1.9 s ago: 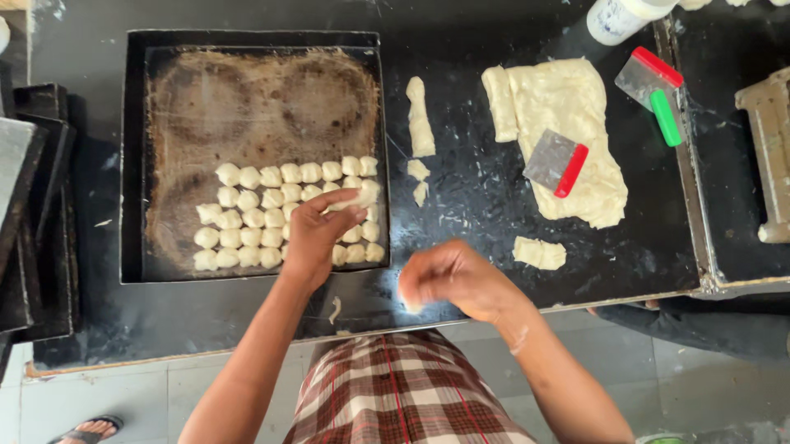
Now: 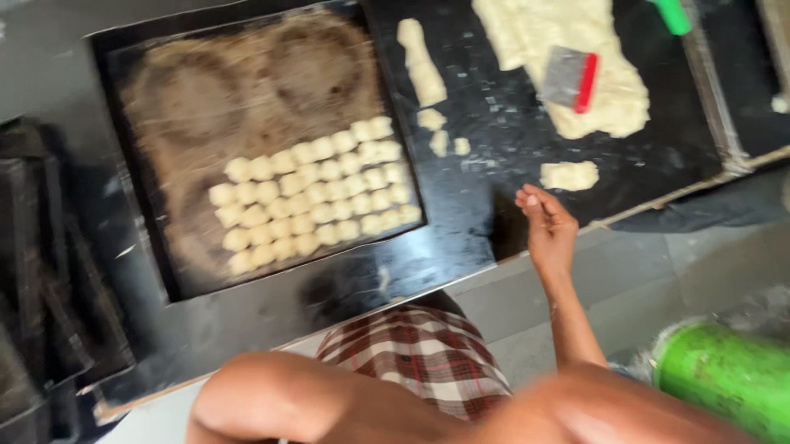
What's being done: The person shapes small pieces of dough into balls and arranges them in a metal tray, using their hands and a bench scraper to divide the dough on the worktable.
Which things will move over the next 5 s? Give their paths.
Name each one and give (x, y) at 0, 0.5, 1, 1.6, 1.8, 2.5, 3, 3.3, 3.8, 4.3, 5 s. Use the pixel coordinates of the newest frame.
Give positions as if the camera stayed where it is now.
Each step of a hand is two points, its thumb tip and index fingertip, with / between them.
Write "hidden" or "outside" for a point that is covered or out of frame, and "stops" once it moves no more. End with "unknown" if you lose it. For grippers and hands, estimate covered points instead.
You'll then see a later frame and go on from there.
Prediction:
small dough piece: (557, 175) (515, 163) (494, 168) (431, 159) (460, 172) (334, 202) (271, 248) (189, 177) (220, 173) stops
small dough piece: (584, 175) (584, 175) (584, 175) (584, 175) (584, 175) (584, 175) (584, 175) (584, 175) (584, 175) (448, 166) (466, 176)
right hand: (527, 195)/(523, 184) (515, 167)/(507, 151) (483, 179)/(480, 161) (482, 207)/(475, 162) (454, 188)/(444, 173) (431, 196)/(433, 171) (271, 246)/(257, 211) (210, 204)/(178, 177) (474, 179)/(473, 166) (486, 190)/(488, 177) (479, 192)/(475, 165)

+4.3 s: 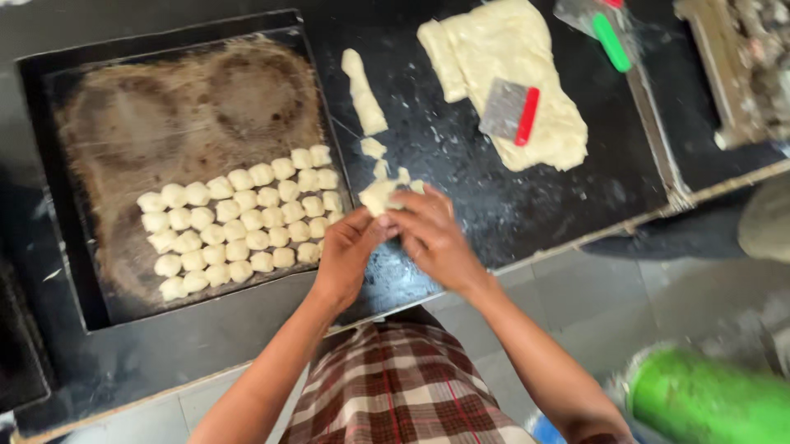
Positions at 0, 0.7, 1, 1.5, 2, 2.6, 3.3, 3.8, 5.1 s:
small dough piece: (380, 197) (387, 211) (398, 206) (400, 208) (352, 211) (278, 260) (101, 322) (183, 276) (158, 287)
long thick dough strip: (442, 60) (442, 60) (442, 60) (442, 60) (442, 60) (442, 60) (442, 60) (442, 60) (466, 87)
left hand: (383, 228)/(388, 208) (380, 214)/(387, 194) (399, 221)/(400, 201) (396, 215)/(394, 195) (349, 216)/(350, 195) (285, 264)/(293, 233) (124, 327)/(124, 280) (188, 276)/(185, 254) (408, 182)/(428, 174)
right hand: (416, 223)/(414, 211) (400, 227)/(389, 202) (411, 205)/(404, 189) (418, 223)/(410, 192) (371, 237)/(365, 228) (285, 248)/(275, 235) (141, 332)/(118, 295) (287, 226)/(280, 214) (432, 128)/(455, 105)

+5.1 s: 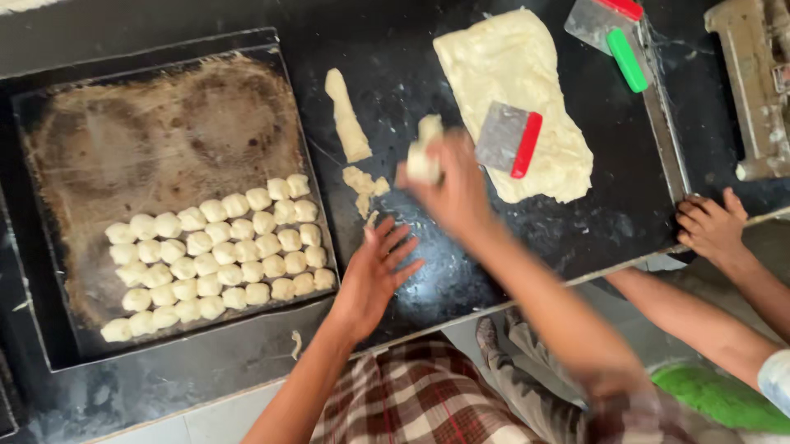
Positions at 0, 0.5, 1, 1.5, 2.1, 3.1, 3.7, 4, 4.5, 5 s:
red-handled metal bench scraper: (509, 139) (509, 139) (509, 139) (513, 139) (448, 205) (501, 164) stops
long thick dough strip: (425, 152) (482, 251) (471, 246) (474, 252) (474, 252) hidden hidden hidden hidden hidden
small dough piece: hidden hidden hidden hidden (399, 243) (386, 250) (292, 268) (238, 290) (174, 326) (94, 357)
left hand: (373, 235)/(396, 224) (439, 267)/(447, 236) (408, 246)/(411, 235) (401, 261)/(386, 229) (388, 269)/(403, 245) (386, 260)/(385, 243) (291, 278)/(291, 258) (239, 291)/(245, 268) (183, 325)/(179, 315) (76, 362)/(78, 351)
right hand: (402, 179)/(425, 157) (493, 243)/(495, 234) (418, 281)/(428, 241) (497, 129)/(525, 119) (450, 203)/(463, 187) (468, 208)/(479, 178) (306, 274)/(301, 258) (258, 313)/(235, 306) (195, 345)/(173, 341) (128, 341)/(105, 330)

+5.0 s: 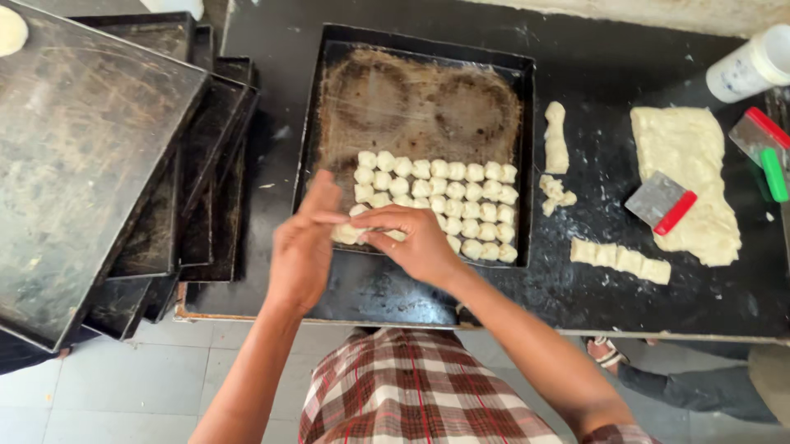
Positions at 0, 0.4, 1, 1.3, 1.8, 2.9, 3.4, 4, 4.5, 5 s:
small dough piece: (349, 231) (345, 221) (341, 212) stops
small dough piece: (583, 252) (583, 252) (529, 219) (552, 216) (502, 198) (333, 174) (338, 183) (344, 192) stops
small dough piece: (606, 255) (606, 255) (606, 255) (606, 255) (606, 255) (606, 255) (606, 255) (502, 203) (560, 229) (585, 224)
left hand: (325, 231)/(343, 220) (328, 217)/(336, 205) (536, 230)/(544, 196) (556, 219)/(567, 204) (525, 211)/(523, 192) (304, 191)/(272, 162) (356, 198)/(356, 191) (516, 208)/(520, 192) (577, 235)/(577, 213) (599, 237)/(609, 224)
right hand: (370, 229)/(360, 213) (410, 215)/(402, 209) (570, 228)/(563, 209) (583, 231)/(592, 204) (575, 263)/(578, 229) (346, 195)/(334, 169) (574, 274)/(576, 265) (568, 211)/(568, 201) (587, 236)/(588, 224) (613, 235)/(623, 209)

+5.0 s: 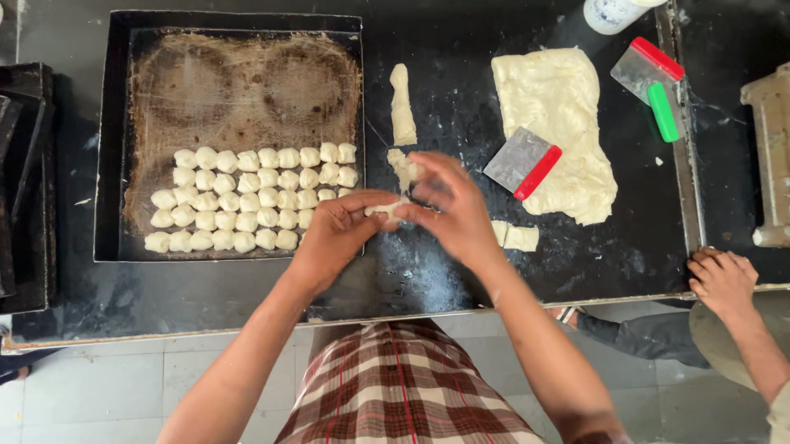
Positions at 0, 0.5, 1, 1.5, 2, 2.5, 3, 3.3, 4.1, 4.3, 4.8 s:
small dough piece: (386, 210) (363, 212) (271, 235) (105, 176) (144, 181) (178, 186) stops
small dough piece: (499, 233) (499, 233) (499, 233) (499, 233) (499, 233) (381, 216) (383, 216) (388, 214) (175, 164) (185, 163) (185, 163)
small dough piece: (522, 238) (522, 238) (522, 238) (522, 238) (522, 238) (522, 238) (522, 238) (522, 238) (522, 238) (522, 238) (429, 226)
left hand: (386, 224)/(397, 207) (357, 224)/(356, 210) (258, 244)/(278, 216) (62, 204)/(64, 174) (192, 187)/(191, 174) (376, 226)/(380, 194) (386, 230)/(390, 204) (379, 217)/(388, 188) (192, 167)/(186, 144) (199, 164)/(182, 164) (352, 224)/(356, 193)
right hand: (406, 218)/(410, 190) (386, 237)/(389, 201) (263, 241)/(248, 215) (133, 196)/(104, 177) (418, 247)/(419, 236) (393, 227)/(391, 204) (403, 224)/(393, 199) (397, 242)/(394, 217) (406, 226)/(400, 218) (440, 250)/(439, 240) (443, 231)/(442, 216)

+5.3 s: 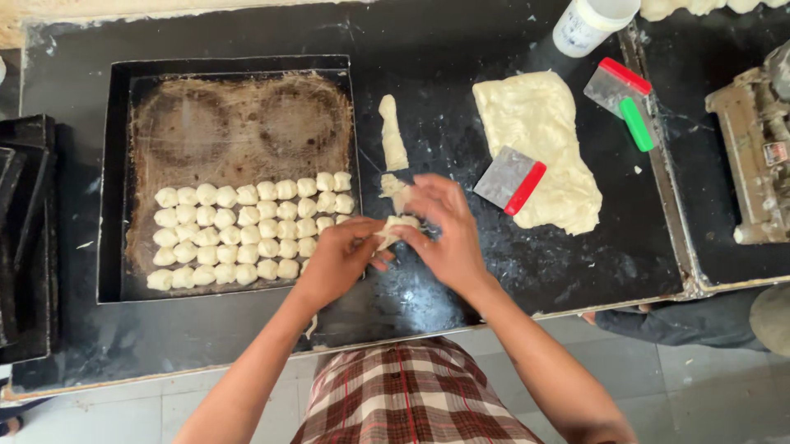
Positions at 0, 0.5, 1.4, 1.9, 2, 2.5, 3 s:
small dough piece: (397, 229) (352, 194) (326, 234) (259, 272) (239, 276) (169, 282) (169, 282)
left hand: (380, 242)/(393, 226) (357, 218)/(356, 202) (315, 243)/(319, 218) (232, 288)/(251, 261) (216, 298)/(227, 263) (51, 311)/(40, 282) (330, 222)/(334, 206)
right hand: (401, 235)/(401, 213) (411, 257)/(407, 241) (377, 260)/(389, 229) (231, 281)/(215, 261) (209, 282)/(199, 247) (161, 272)/(142, 259) (439, 281)/(439, 269)

